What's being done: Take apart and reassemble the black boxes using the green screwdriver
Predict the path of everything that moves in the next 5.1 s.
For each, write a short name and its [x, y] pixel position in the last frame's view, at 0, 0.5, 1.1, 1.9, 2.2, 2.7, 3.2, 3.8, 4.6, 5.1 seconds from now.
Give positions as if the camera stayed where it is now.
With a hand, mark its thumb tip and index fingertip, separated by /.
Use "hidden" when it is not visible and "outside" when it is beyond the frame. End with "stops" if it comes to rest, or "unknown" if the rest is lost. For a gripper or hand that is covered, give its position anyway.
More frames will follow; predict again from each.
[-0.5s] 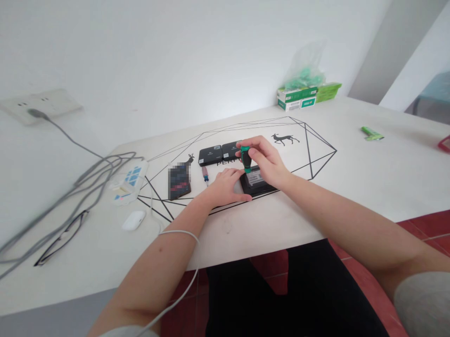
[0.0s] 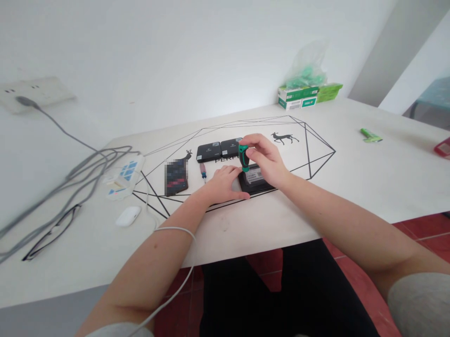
right hand: [245, 150]/[242, 145] [241, 154]/[242, 146] [241, 154]/[240, 146] [239, 157]/[238, 148] [246, 148]/[238, 146] [237, 160]/[241, 147] [238, 157]/[238, 147] [241, 154]/[245, 147] [238, 158]/[237, 148] [235, 164]/[239, 149]

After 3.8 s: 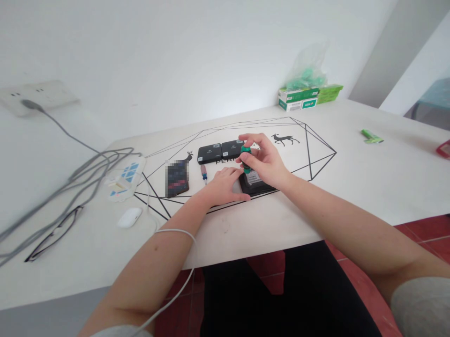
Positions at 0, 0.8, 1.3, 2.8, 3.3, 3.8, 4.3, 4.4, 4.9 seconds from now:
green and black screwdriver: [246, 158] [244, 158] [246, 158] [252, 150] [252, 150] [254, 149] [256, 148] [254, 149] [251, 154]
left hand: [252, 199]/[247, 173] [252, 199]/[248, 172] [252, 199]/[249, 168] [256, 209]/[253, 176] stops
right hand: [242, 156]/[246, 148] [239, 160]/[238, 149] [236, 165]/[241, 150] [248, 146]/[252, 134] [246, 148]/[252, 135] [248, 148]/[254, 135] [250, 146]/[256, 134] [249, 147]/[254, 135] [243, 154]/[248, 141]

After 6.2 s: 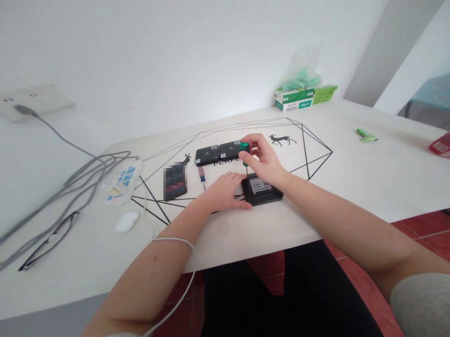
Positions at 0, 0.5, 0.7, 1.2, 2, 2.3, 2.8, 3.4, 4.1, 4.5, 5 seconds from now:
right hand: [241, 153]/[241, 142] [239, 153]/[243, 143] [247, 146]/[240, 143] [239, 155]/[246, 143] [244, 150]/[240, 142] [241, 151]/[239, 143] [241, 152]/[238, 144] [242, 152]/[243, 144] [245, 149]/[241, 144] [239, 154]/[242, 144] [239, 155]/[240, 143]

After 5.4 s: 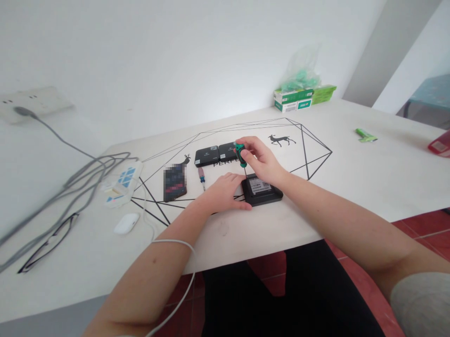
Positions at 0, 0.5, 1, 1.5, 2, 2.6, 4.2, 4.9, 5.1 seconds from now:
green and black screwdriver: [242, 157] [242, 157] [242, 157] [243, 157] [248, 154] [278, 147] [286, 156] stops
black box with labels: [262, 188] [262, 188] [262, 188] [262, 189] [262, 188] [263, 187] [264, 190] [254, 180] [250, 175]
left hand: [254, 209]/[249, 181] [254, 209]/[249, 180] [254, 209]/[249, 181] [254, 209]/[249, 181] [254, 209]/[249, 180] [253, 209]/[251, 180] [254, 210]/[252, 181] [249, 201]/[242, 178] [248, 197]/[239, 176]
right hand: [241, 152]/[237, 144] [242, 152]/[235, 145] [241, 154]/[238, 144] [238, 159]/[240, 145] [240, 154]/[246, 138] [276, 154]/[275, 147] unknown

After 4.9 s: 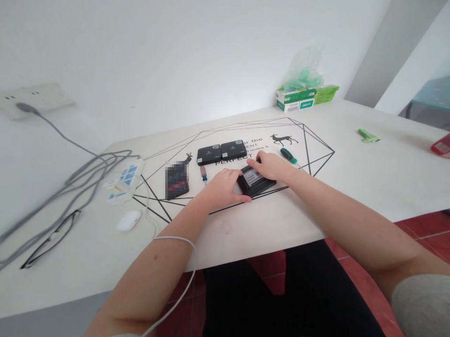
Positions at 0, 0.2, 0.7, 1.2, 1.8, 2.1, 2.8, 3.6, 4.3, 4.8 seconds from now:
black box with labels: [256, 179] [252, 174] [246, 171] [242, 170] [237, 176] [238, 176] [255, 165] [264, 154] [262, 148] [259, 147]
left hand: [251, 200]/[243, 177] [250, 196]/[241, 175] [248, 193]/[237, 171] [248, 191]/[236, 176] [246, 193]/[245, 180] [241, 193]/[242, 190] [248, 192]/[241, 174] [224, 171]/[214, 157] [228, 170]/[218, 158] [227, 165]/[214, 152]
right hand: [248, 160]/[257, 161] [248, 154]/[254, 152] [241, 158]/[245, 148] [234, 181]/[233, 149] [243, 190]/[227, 167] [236, 200]/[223, 175] [241, 183]/[239, 169] [248, 166]/[255, 147] [249, 155]/[251, 145] [247, 155]/[250, 145]

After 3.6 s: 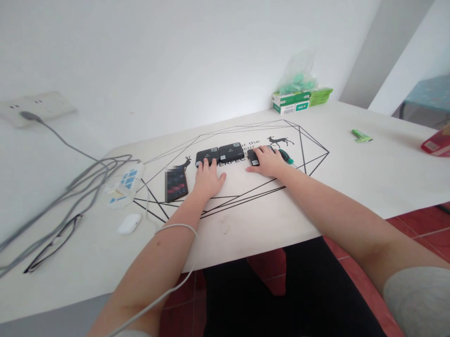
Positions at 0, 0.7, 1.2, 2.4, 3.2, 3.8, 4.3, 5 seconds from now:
green and black screwdriver: [287, 158] [287, 158] [287, 158] [287, 158] [287, 158] [287, 158] [275, 151] [262, 142]
black box with labels: [261, 155] [261, 149] [260, 146] [258, 143] stops
black box with labels: [207, 157] [207, 157] [206, 156] [207, 153] [239, 184] [250, 185] [250, 184] [248, 180]
left hand: [223, 174]/[212, 160] [226, 172]/[216, 161] [225, 167]/[212, 155] [222, 161]/[213, 142] [225, 174]/[225, 163] [250, 184]/[244, 170] [249, 203]/[247, 173] [246, 201]/[238, 171]
right hand: [246, 168]/[252, 149] [246, 157]/[249, 148] [244, 157]/[247, 147] [240, 156]/[240, 148] [246, 155]/[240, 149] [249, 152]/[244, 148] [269, 152]/[271, 146] [260, 142]/[260, 136]

